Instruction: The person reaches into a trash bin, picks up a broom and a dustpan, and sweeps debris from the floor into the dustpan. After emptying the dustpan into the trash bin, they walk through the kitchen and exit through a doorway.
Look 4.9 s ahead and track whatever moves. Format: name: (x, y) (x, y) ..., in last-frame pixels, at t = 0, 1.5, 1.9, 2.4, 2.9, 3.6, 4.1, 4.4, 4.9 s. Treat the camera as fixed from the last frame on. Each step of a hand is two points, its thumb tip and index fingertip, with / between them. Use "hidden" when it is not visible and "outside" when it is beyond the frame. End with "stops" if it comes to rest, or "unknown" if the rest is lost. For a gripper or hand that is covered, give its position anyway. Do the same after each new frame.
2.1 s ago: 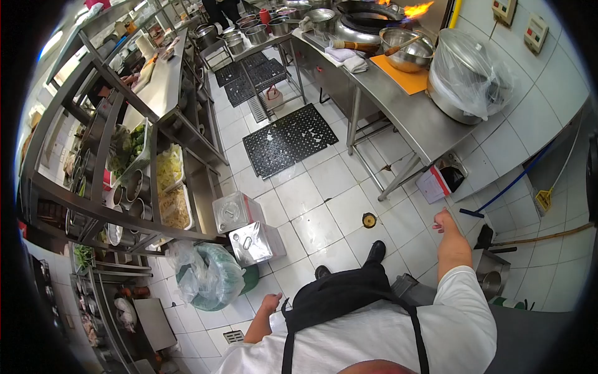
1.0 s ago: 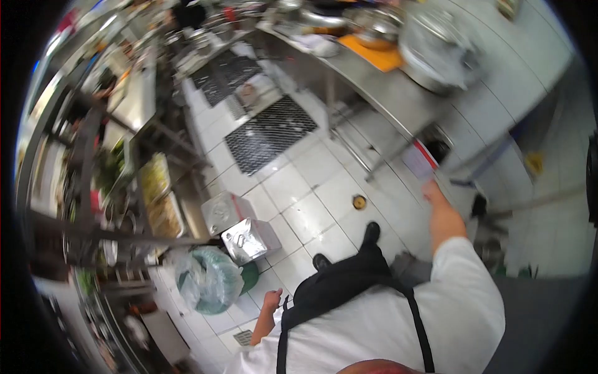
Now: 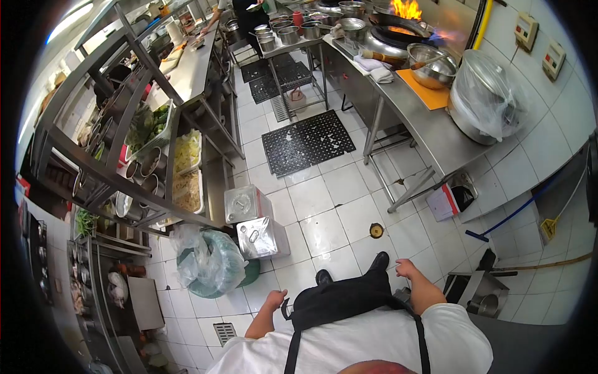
left hand: (287, 290)/(284, 298) (271, 300)/(268, 305) (241, 306)/(237, 307) (243, 299)/(239, 302) (236, 303)/(230, 306) (241, 303)/(236, 307) (240, 300)/(235, 304) (238, 296)/(237, 302) (251, 340)/(252, 346)
right hand: (398, 270)/(396, 261) (366, 274)/(369, 269) (337, 303)/(342, 299) (329, 316)/(335, 313) (325, 319)/(329, 316) (323, 314)/(329, 311) (323, 318)/(327, 315) (325, 313)/(329, 310) (310, 260)/(313, 259)

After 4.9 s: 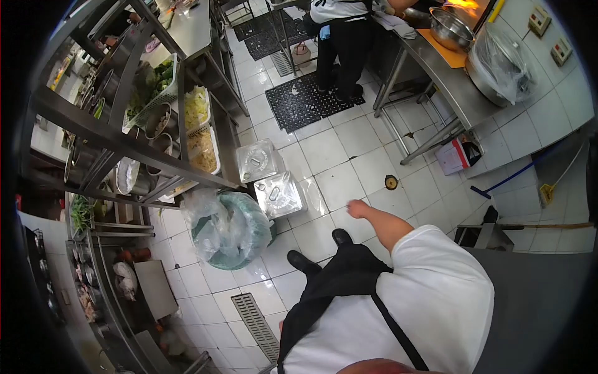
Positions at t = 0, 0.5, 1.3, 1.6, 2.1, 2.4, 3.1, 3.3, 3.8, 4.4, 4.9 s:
clear plastic bin liner: (225, 228) (225, 228) (225, 228) (225, 228) (225, 228) (225, 228) (223, 232) (241, 230) (276, 227) (226, 232) (226, 232)
left hand: (289, 308)/(290, 315) (289, 287)/(294, 294) (299, 285)/(301, 289) (302, 310)/(304, 314) (284, 324)/(291, 322) (251, 336)/(256, 336) (222, 349)/(227, 350) (214, 337)/(218, 339) (213, 331)/(217, 334) (180, 331)/(184, 332) (161, 295)/(164, 296)
right hand: (348, 212)/(349, 210) (337, 215)/(337, 213) (351, 224)/(351, 221) (343, 225)/(343, 222) (313, 247)/(313, 243) (258, 258)/(258, 245) (213, 249)/(210, 229) (231, 242)/(231, 229) (257, 235)/(258, 229) (211, 273)/(211, 259) (227, 296)/(237, 295)

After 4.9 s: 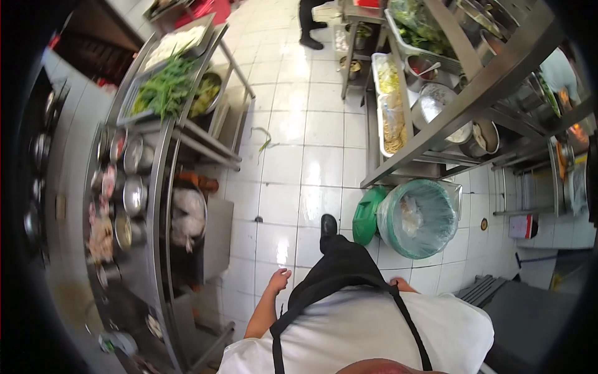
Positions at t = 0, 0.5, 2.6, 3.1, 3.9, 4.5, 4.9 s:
left hand: (291, 272)/(287, 270) (272, 230)/(270, 230) (501, 245)/(496, 238) (508, 226)/(506, 226) (529, 229)/(526, 227) (545, 280)/(546, 277) (536, 293)/(537, 293)
right hand: (384, 285)/(388, 284) (369, 264)/(375, 261) (471, 304)/(467, 306) (524, 262)/(521, 264) (561, 294)/(555, 301) (560, 296)/(558, 297) (561, 288)/(560, 289)

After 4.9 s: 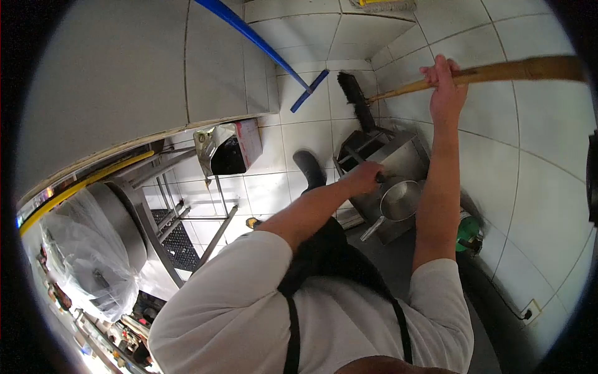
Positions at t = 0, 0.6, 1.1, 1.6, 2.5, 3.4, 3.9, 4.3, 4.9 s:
wooden-handled broom with black bristles: (432, 82) (440, 97) (453, 76) (416, 135) (211, 271) (182, 301) (217, 331) (237, 354) (265, 369)
black long-handled dustpan: (360, 154) (356, 144) (337, 132) (286, 158) (266, 225) (302, 274) (317, 278) (319, 295) (345, 326)
left hand: (379, 185)/(380, 175) (351, 187)/(357, 182) (333, 193)/(335, 183) (272, 246)/(265, 244) (255, 303)/(254, 307) (299, 340)/(302, 338) (312, 343)/(314, 341) (319, 356)/(322, 356) (331, 371)/(331, 372)
right hand: (439, 59)/(435, 71) (487, 93)/(475, 108) (517, 83)/(511, 66) outside (192, 353)/(199, 353) (180, 353)/(183, 350) outside/(221, 370) outside outside

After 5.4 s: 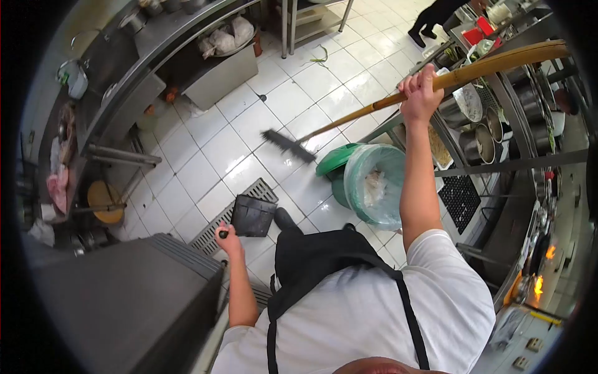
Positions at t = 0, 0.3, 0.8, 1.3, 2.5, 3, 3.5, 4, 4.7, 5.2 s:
wooden-handled broom with black bristles: (388, 102) (370, 110) (362, 102) (336, 78) (348, 60) (389, 56) (400, 42) (395, 26) (401, 21) (416, 3)
black long-handled dustpan: (252, 216) (250, 157) (265, 84) (273, 40) (302, 19) (350, 16) (370, 9) (362, 2) outside outside
left hand: (231, 226)/(227, 230) (228, 175)/(223, 178) (230, 93)/(224, 93) (254, 43)/(250, 42) (284, 17)/(281, 15) (328, 6)/(325, 4) outside outside outside outside
right hand: (429, 68)/(420, 86) (366, 111)/(368, 116) (365, 116)/(362, 118) (325, 108)/(327, 113) (338, 73)/(341, 76) (387, 60)/(386, 63) (399, 50)/(399, 55) (396, 28)/(396, 31) (406, 28)/(407, 31) (419, 7)/(420, 9)

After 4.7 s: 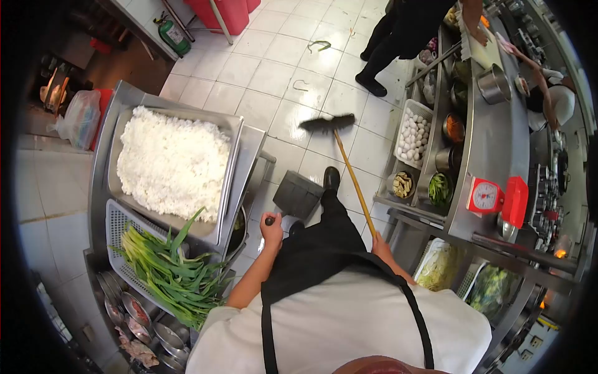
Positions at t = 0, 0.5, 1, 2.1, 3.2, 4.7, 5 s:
wooden-handled broom with black bristles: (360, 194) (370, 96) (353, 66) outside outside outside outside
black long-handled dustpan: (298, 196) (314, 105) (271, 46) (239, 13) (210, 12) hidden hidden
left hand: (279, 214)/(276, 217) (292, 121)/(290, 125) (262, 53)/(262, 57) (201, 18)/(199, 23) (192, 7)/(190, 12) outside outside
right hand: (374, 239)/(376, 231) (382, 121)/(381, 116) (368, 83)/(368, 86) (336, 8)/(339, 9) outside outside outside

